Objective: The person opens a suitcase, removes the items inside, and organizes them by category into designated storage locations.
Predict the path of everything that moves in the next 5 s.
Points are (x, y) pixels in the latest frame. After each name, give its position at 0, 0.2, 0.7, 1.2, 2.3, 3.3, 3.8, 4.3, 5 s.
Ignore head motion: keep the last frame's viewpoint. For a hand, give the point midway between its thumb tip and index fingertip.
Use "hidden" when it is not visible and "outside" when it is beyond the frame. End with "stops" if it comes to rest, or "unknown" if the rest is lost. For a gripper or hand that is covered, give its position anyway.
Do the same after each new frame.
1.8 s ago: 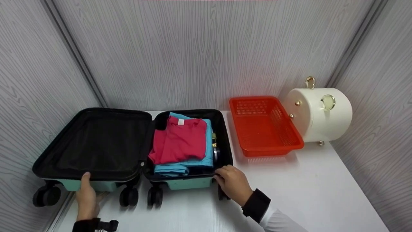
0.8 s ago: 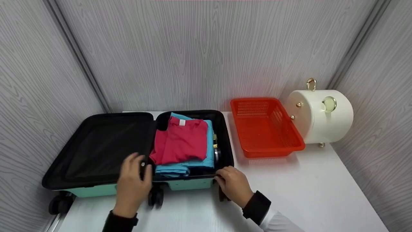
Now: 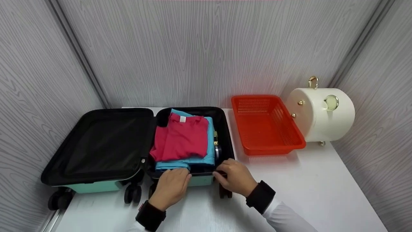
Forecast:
red plastic basket: (267, 126) (267, 126) (266, 126) (266, 143) (269, 150) stops
pink folded shirt: (182, 138) (182, 138) (182, 138) (182, 138) (182, 138) (184, 137) (183, 136) (189, 132) (210, 122)
left hand: (185, 175) (185, 175) (185, 175) (185, 175) (172, 138) (170, 142) unknown
right hand: (213, 168) (221, 147) (238, 140) (237, 156) (215, 123) (197, 135) (187, 138) (192, 119) (214, 113)

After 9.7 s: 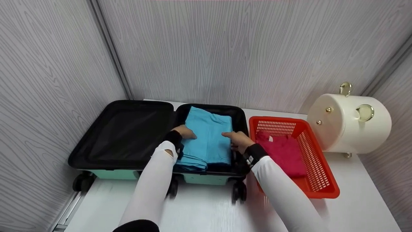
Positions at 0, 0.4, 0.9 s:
left hand: (187, 129) (189, 128) (191, 121)

